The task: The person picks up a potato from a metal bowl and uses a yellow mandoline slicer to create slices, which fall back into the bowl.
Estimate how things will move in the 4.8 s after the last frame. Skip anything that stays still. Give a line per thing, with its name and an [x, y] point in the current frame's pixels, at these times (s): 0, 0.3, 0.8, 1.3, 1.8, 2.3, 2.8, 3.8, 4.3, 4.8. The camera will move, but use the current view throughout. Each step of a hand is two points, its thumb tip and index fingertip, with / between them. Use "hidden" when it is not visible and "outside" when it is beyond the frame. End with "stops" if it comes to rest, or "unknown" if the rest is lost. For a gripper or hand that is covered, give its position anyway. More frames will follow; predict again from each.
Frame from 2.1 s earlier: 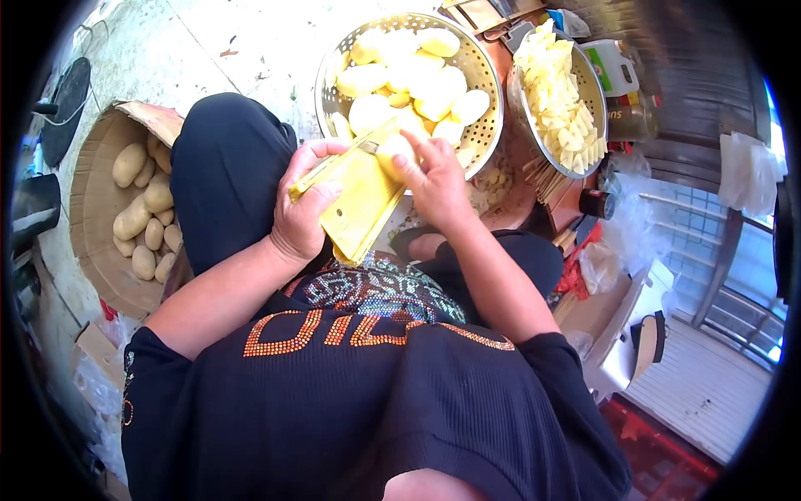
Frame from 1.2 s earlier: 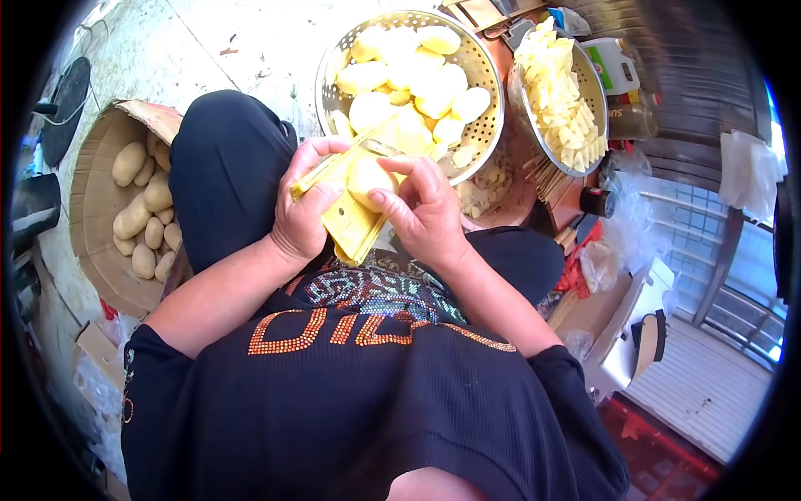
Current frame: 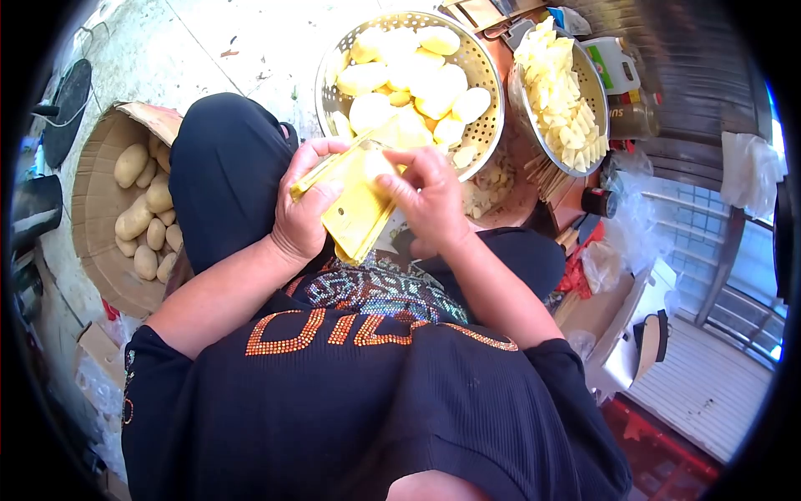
yellow mandoline slicer: [358, 194] [366, 193] [365, 193] [363, 195] [361, 194] [365, 193] [365, 194] [364, 193] [378, 191] [367, 192]
small peeled potato piece: [379, 169] [412, 137] [413, 141] [392, 153] [383, 164] [411, 141] [406, 125] [388, 133] [412, 116] [389, 134]
left hand: [335, 181]/[347, 146] [336, 183]/[349, 146] [337, 183]/[349, 148] [336, 183]/[348, 148] [337, 183]/[349, 148] [338, 181]/[350, 146] [339, 183]/[351, 147] [340, 181]/[350, 143] [352, 184]/[361, 145] [344, 179]/[354, 143]
right hand: [380, 180]/[391, 158] [407, 139]/[417, 130] [403, 143]/[408, 136] [394, 154]/[396, 145] [386, 171]/[390, 163] [405, 143]/[406, 142] [405, 121]/[405, 115] [387, 123]/[385, 112] [412, 108]/[413, 105] [392, 124]/[389, 113]

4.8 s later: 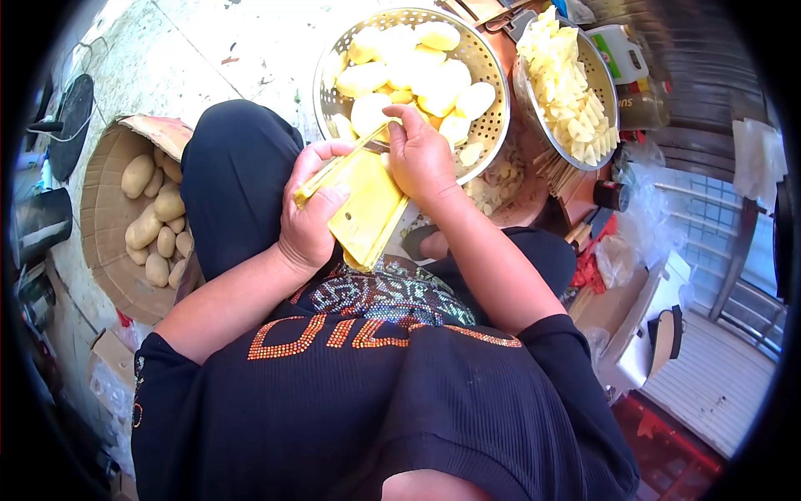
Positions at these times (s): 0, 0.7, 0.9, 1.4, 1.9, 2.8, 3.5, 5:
small peeled potato piece: [389, 135] [416, 125] [429, 138] [415, 154] [407, 159] [399, 142] [398, 135] hidden
right hand: [392, 125]/[389, 114] [418, 118]/[418, 116] [429, 140]/[430, 136] [416, 154]/[422, 154] [410, 163]/[416, 159] [398, 143]/[399, 139] [399, 131]/[398, 130] [391, 124]/[396, 123]

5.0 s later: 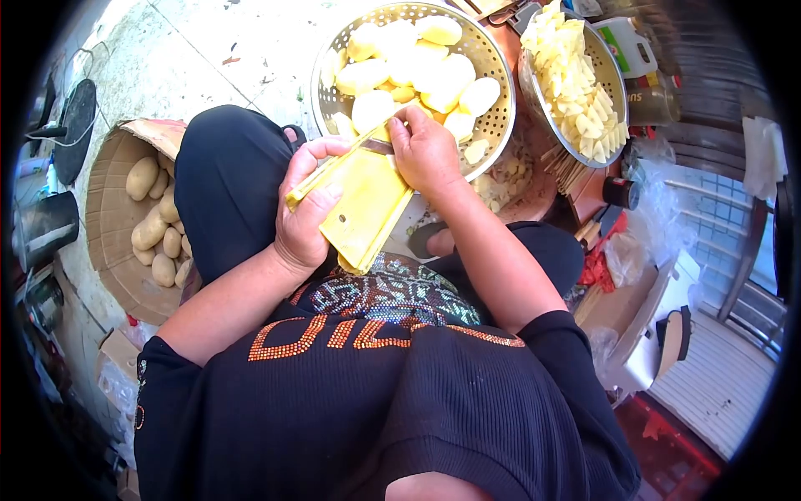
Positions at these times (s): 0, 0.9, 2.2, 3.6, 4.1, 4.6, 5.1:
large peeled potato: [373, 109] [373, 109] [373, 109] [369, 110] [394, 78] [449, 168] [428, 146]
left hand: [333, 184]/[346, 145] [330, 189]/[343, 147] [334, 190]/[346, 149] [352, 214]/[352, 169] [342, 203]/[349, 163] stops
right hand: [391, 123]/[397, 121] [393, 121]/[391, 114] [417, 106]/[411, 105] [353, 125]/[385, 106] [387, 67]/[409, 51] [446, 181]/[454, 138] [432, 171]/[436, 112]

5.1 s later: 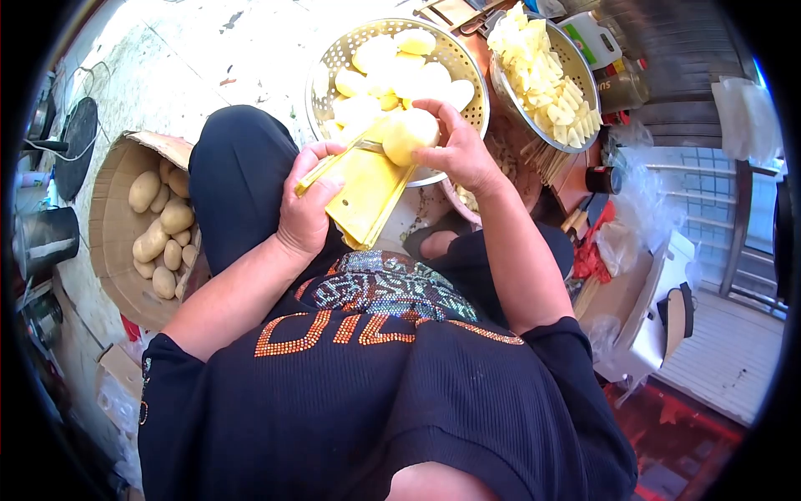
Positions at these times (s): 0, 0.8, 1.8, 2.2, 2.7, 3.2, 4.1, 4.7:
large peeled potato: [409, 135] [416, 119] [402, 125] [399, 125] [383, 145] [376, 147] [388, 142] [413, 125]
right hand: [414, 157]/[415, 108] [402, 136]/[421, 106] [389, 143]/[412, 110] [385, 146]/[408, 113] [378, 163]/[395, 121] [364, 172]/[385, 125] [369, 172]/[389, 127] [395, 134]/[415, 116]

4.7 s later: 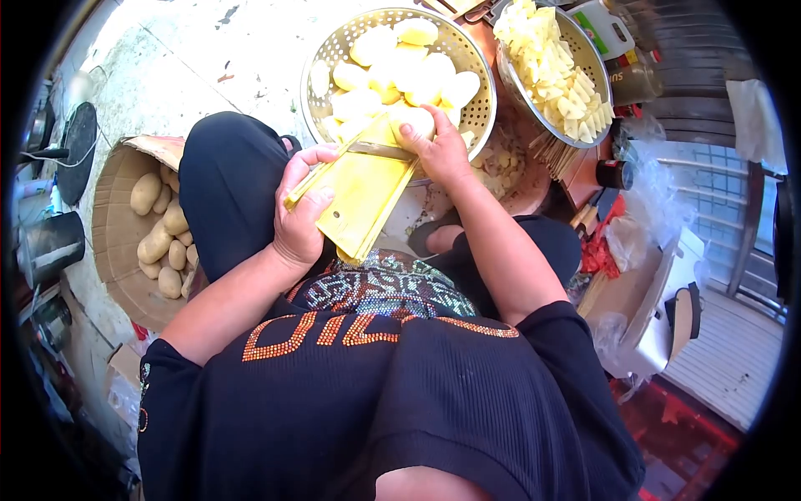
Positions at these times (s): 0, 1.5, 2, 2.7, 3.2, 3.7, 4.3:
large peeled potato: [412, 127] [388, 147] [381, 160] [400, 138] [401, 137] [393, 139] [406, 121]
right hand: [395, 132]/[417, 111] [378, 159]/[394, 125] [374, 174]/[389, 132] [385, 153]/[404, 120] [391, 147]/[407, 121] [381, 155]/[398, 123] [394, 129]/[412, 113]

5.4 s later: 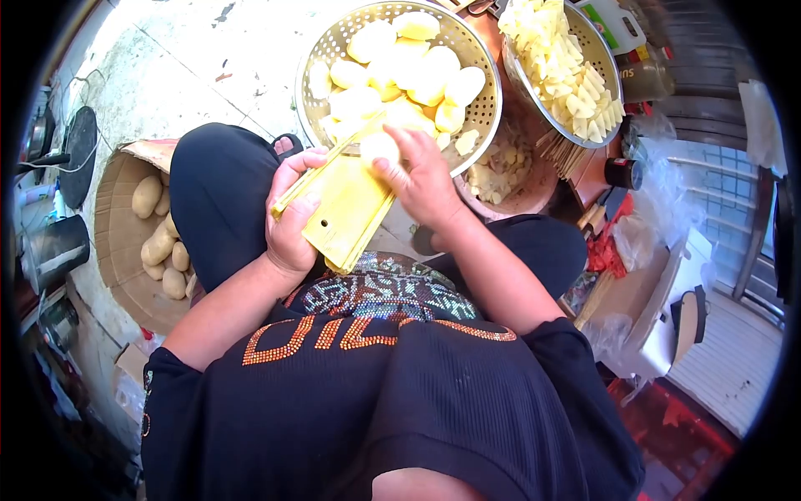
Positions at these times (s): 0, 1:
large peeled potato: [379, 150] [410, 124]
right hand: [374, 166]/[389, 129] [400, 130]/[412, 114]

